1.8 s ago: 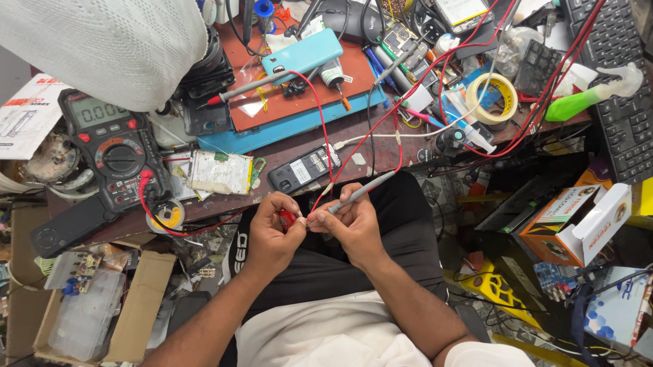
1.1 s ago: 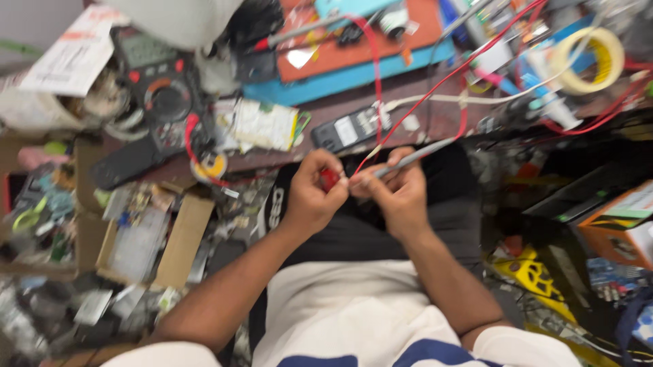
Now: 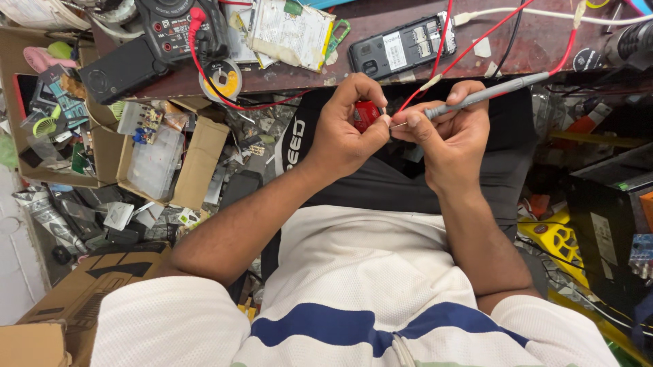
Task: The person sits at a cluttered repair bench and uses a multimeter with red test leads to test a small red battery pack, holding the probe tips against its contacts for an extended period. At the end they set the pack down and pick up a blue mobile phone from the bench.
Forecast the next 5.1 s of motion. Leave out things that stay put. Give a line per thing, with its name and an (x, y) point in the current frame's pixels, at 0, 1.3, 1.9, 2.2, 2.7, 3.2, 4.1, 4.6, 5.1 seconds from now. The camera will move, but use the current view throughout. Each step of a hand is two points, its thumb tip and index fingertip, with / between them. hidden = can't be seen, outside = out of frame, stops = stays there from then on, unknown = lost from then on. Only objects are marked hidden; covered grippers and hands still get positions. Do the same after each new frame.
grey probe with taped red leads: (485, 95) (482, 96) (480, 95) (479, 94) (481, 95) (481, 95) (479, 95) (470, 96) (470, 96)
right hand: (416, 112)/(453, 97) (413, 113)/(450, 98) (411, 114)/(446, 98) (411, 114)/(446, 98) (411, 114)/(446, 98) (411, 114)/(446, 99) (410, 115)/(445, 99) (404, 119)/(438, 102) (405, 118)/(437, 103)

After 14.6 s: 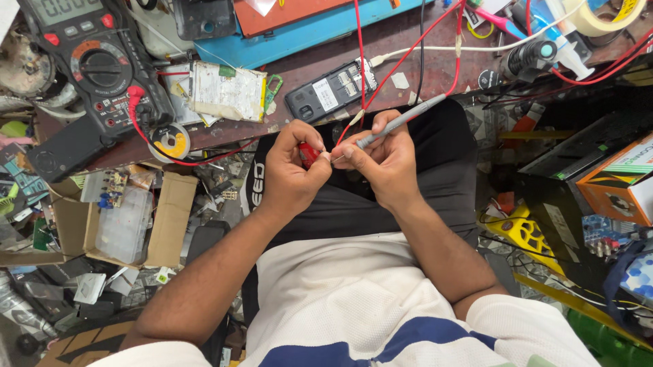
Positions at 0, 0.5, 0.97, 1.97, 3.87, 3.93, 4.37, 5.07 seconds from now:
small red battery pack: (307, 154) (312, 152) (313, 151) (318, 161) (354, 208) (356, 206) (352, 213) (350, 199)
grey probe with taped red leads: (401, 120) (407, 117) (409, 115) (505, 94) hidden hidden hidden hidden
red-tipped grey multimeter probe: hidden hidden hidden hidden (332, 193) (338, 192) (334, 211) (356, 190)
left hand: (326, 156)/(315, 147) (329, 154)/(321, 148) (329, 153)/(321, 146) (338, 162)/(332, 151) (362, 208)/(359, 200) (365, 208)/(360, 199) (364, 214)/(361, 205) (368, 213)/(364, 204)
right hand: (350, 147)/(375, 129) (352, 145)/(380, 126) (355, 142)/(383, 124) (425, 97)/(470, 90) (373, 172)/(363, 168) (382, 137)/(368, 145) unknown

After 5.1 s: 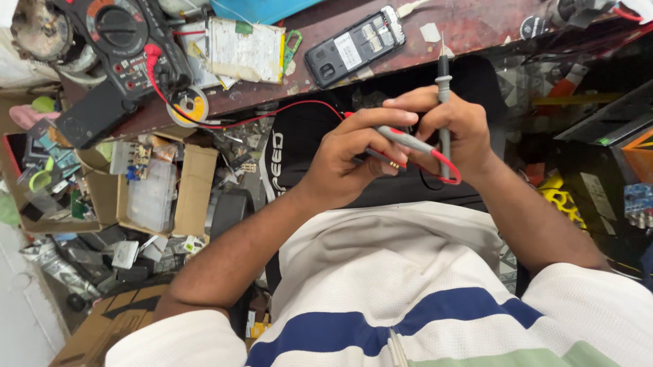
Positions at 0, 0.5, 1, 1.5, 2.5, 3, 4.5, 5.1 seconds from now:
small red battery pack: (382, 158) (411, 156) (429, 46) (432, 41) hidden hidden hidden hidden
red-tipped grey multimeter probe: (400, 137) (441, 117) (558, 63) (554, 57) (539, 29) (485, 26) (450, 26) (478, 17)
black-tipped grey multimeter probe: (445, 117) (491, 114) (583, 104) (586, 93) (562, 83) (586, 75) (549, 79) (561, 67)
left hand: (400, 172)/(396, 163) (420, 162)/(425, 150) (436, 52)/(439, 34) (436, 47)/(441, 27) (461, 41)/(465, 19) (446, 27)/(446, 24) (450, 28)/(464, 22) (456, 27)/(471, 10)
right hand: (403, 146)/(428, 130) (465, 125)/(472, 99) (589, 76)/(601, 43) (571, 77)/(589, 43) (551, 53)/(557, 16) (574, 33)/(551, 25) (495, 47)/(515, 46) (503, 41)/(530, 44)

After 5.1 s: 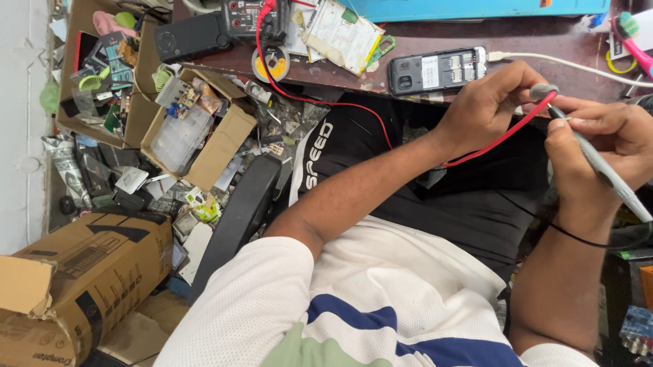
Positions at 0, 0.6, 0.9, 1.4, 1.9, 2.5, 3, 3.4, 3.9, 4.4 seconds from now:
small red battery pack: hidden hidden hidden hidden hidden (387, 123) (423, 125) (427, 137) (427, 122) (444, 69)
red-tipped grey multimeter probe: (542, 94) (500, 133) (522, 189) hidden hidden hidden hidden hidden hidden hidden
black-tipped grey multimeter probe: (602, 166) (609, 175) (551, 197) hidden hidden hidden hidden hidden hidden hidden
left hand: (518, 96)/(539, 85) (511, 112)/(528, 107) (506, 136)/(525, 123) (414, 151)/(403, 149) (409, 134)/(396, 134) (384, 92)/(384, 77) (404, 122)/(408, 108) (407, 137)/(412, 125) (407, 123)/(417, 106) (430, 99)/(446, 78)
right hand: (558, 123)/(581, 135) (590, 131)/(595, 103) (498, 168)/(516, 148) unknown

